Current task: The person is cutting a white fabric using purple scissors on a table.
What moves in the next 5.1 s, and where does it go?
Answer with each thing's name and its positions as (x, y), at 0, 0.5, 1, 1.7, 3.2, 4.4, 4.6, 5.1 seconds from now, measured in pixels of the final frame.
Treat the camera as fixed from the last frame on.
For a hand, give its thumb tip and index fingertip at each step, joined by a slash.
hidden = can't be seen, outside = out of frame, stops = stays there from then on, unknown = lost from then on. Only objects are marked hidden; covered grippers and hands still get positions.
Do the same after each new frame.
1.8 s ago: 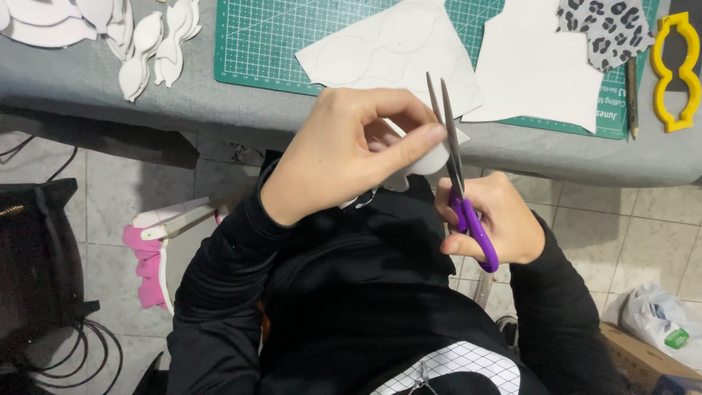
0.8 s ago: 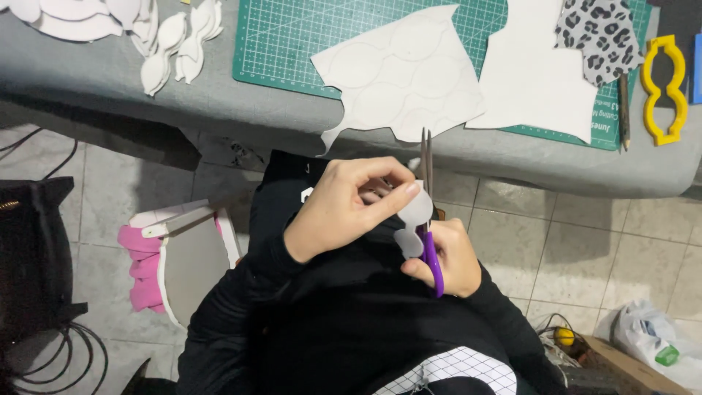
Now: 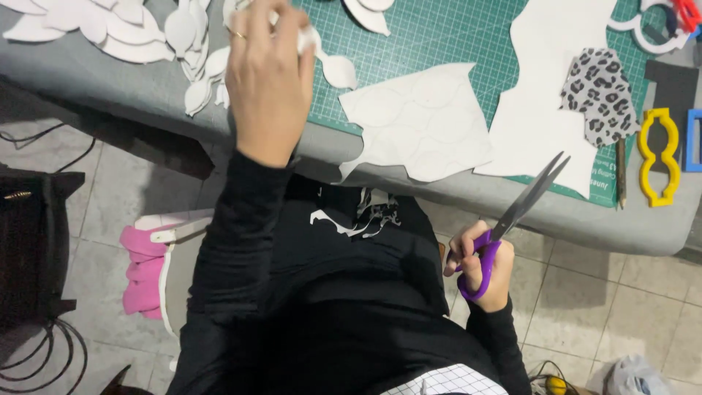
purple-handled scissors: (500, 229) (506, 228) (488, 218) (509, 190) (439, 227) (451, 227) stops
white bow-shaped fabric cutout: (321, 57) (344, 49) (365, 66) stops
white fabric sheet with traced outlines and leopard-print reverse: (419, 123) (419, 123) (453, 140) (423, 164) (426, 148) (425, 162) (425, 161) (430, 157)
left hand: (305, 47)/(295, 32) (363, 70)/(341, 43) (415, 154)/(400, 129) (412, 212)/(417, 171) (426, 190)/(421, 181) (437, 207)/(436, 205) (438, 205)/(435, 202) (439, 200)/(429, 193)
right hand: (470, 262)/(467, 253) (473, 260)/(469, 253) (446, 234)/(449, 234) (452, 199)/(461, 191) (423, 276)/(426, 258) (436, 272)/(408, 253) (435, 271)/(411, 255) (436, 275)/(425, 260)

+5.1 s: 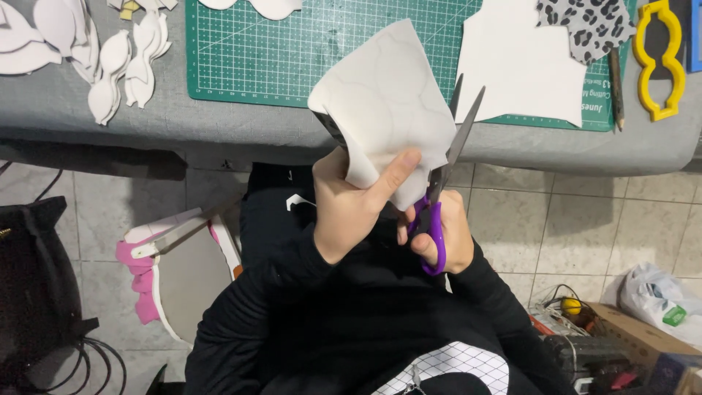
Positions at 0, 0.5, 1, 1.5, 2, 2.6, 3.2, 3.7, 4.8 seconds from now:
purple-handled scissors: (438, 183) (442, 182) (445, 182) (447, 182) (451, 187) (455, 192) (458, 189) (461, 191) (464, 186)
white fabric sheet with traced outlines and leopard-print reverse: (386, 110) (392, 110) (403, 111) (407, 108) (418, 114) (424, 111) (432, 116) (438, 122) (447, 114)
left hand: (411, 158)/(401, 150) (413, 159)/(393, 134) (412, 164)/(393, 123) (409, 162)/(383, 109) (410, 171)/(386, 78) (404, 173)/(381, 59) (407, 168)/(405, 46) (414, 179)/(410, 48) (418, 151)/(405, 136)
right hand: (421, 246)/(412, 223) (428, 244)/(417, 219) (433, 251)/(421, 216) (434, 250)/(428, 223) (444, 259)/(432, 225) (443, 263)/(447, 236) (456, 260)/(453, 229) (464, 270)/(461, 233) (462, 260)/(462, 225)

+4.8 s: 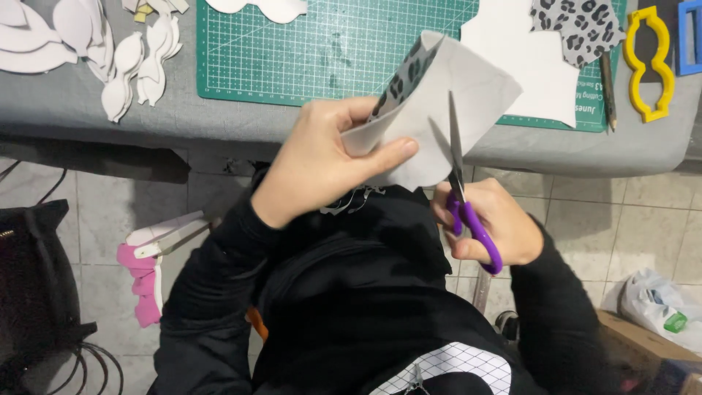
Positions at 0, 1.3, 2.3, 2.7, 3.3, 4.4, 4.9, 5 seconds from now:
purple-handled scissors: (457, 184) (438, 196) (455, 170) (453, 171) (447, 169) (461, 162) stops
white fabric sheet with traced outlines and leopard-print reverse: (439, 113) (420, 126) (420, 173) (422, 177) (417, 171) (433, 152) stops
left hand: (412, 149)/(400, 135) (412, 160)/(404, 146) (415, 151)/(409, 139) (419, 157)/(413, 145) (410, 151)/(409, 142) (436, 135)/(415, 140) (444, 132)/(439, 133) (444, 131)/(439, 132)
right hand: (456, 256)/(457, 223) (424, 236)/(417, 218) (438, 248)/(412, 150) (436, 242)/(406, 166) (429, 239)/(408, 166) (428, 229)/(407, 151) (425, 232)/(422, 149) (427, 231)/(424, 149)

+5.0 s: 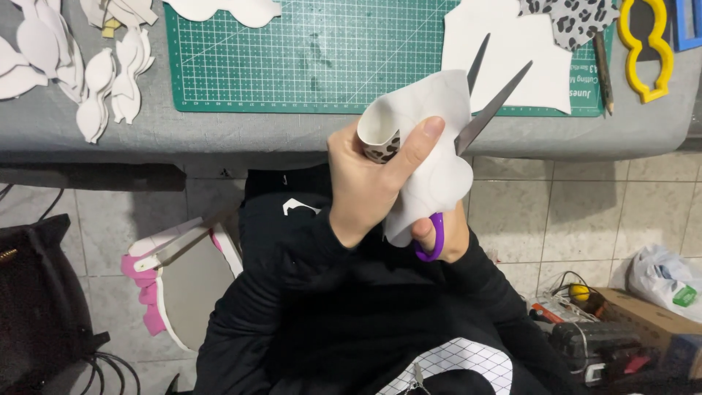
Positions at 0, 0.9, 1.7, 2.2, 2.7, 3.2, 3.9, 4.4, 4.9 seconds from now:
purple-handled scissors: (454, 159) (456, 162) (454, 172) (452, 174) (457, 180) (458, 181) (462, 184) (464, 184) (454, 185)
white fabric sheet with traced outlines and leopard-print reverse: (426, 154) (426, 154) (417, 161) (411, 168) (400, 174) (394, 180) (389, 188) (385, 190) (402, 196)
left hand: (434, 129)/(430, 129) (431, 134)/(422, 132) (427, 142)/(421, 133) (427, 147)/(430, 136) (423, 150)/(423, 136) (419, 157)/(419, 147) (421, 172)/(417, 158) (419, 172)/(415, 158) (429, 169)/(407, 181)
right hand: (423, 232)/(419, 144) (432, 238)/(416, 154) (441, 239)/(415, 219) (447, 242)/(419, 214) (455, 252)/(444, 226) (458, 256)/(454, 224) (470, 269)/(449, 220) (466, 266)/(467, 228) (444, 256)/(419, 200)

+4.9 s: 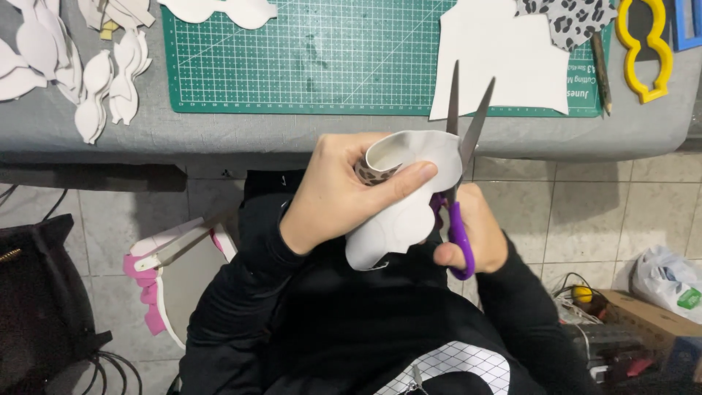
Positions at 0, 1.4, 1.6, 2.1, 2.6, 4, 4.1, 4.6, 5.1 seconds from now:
purple-handled scissors: (453, 187) (445, 185) (449, 185) (448, 185) (450, 185) (459, 207) (478, 202) (432, 230) (427, 241)
white fabric sheet with traced outlines and leopard-print reverse: (400, 197) (366, 194) (364, 192) (364, 193) (367, 193) (451, 60) (451, 60) (420, 80) (417, 81)
left hand: (426, 171)/(405, 183) (396, 184)/(352, 175) (397, 182)/(350, 172) (394, 184)/(352, 172) (398, 185)/(348, 171) (411, 131)/(412, 112) (422, 148)/(428, 131) (381, 168)/(386, 158) (382, 172)/(380, 170)
right hand: (442, 258)/(418, 202) (468, 274)/(468, 231) (476, 272)/(471, 232) (466, 270)/(479, 233) (472, 270)/(478, 234) (467, 265)/(458, 250) (483, 258)/(467, 245) (428, 283)/(435, 269) (441, 295)/(440, 277)

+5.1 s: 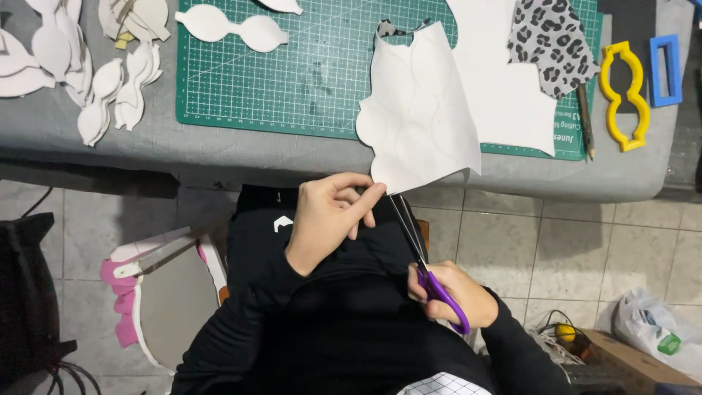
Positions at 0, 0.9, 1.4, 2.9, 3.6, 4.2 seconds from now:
purple-handled scissors: (420, 260) (407, 230) (406, 229) (415, 238) stops
white fabric sheet with traced outlines and leopard-print reverse: (419, 110) (418, 126) (418, 127) (397, 140) (400, 142) (404, 147)
left hand: (381, 191)/(379, 189) (390, 202)/(386, 204) (391, 205)/(388, 205) (404, 216)/(398, 222) (397, 214)/(389, 228) (399, 216)/(392, 230)
right hand: (432, 313)/(431, 296) (399, 284)/(407, 260) (396, 282)/(405, 258) (411, 282)/(400, 270) (400, 285)/(410, 281) (406, 284)/(414, 278)

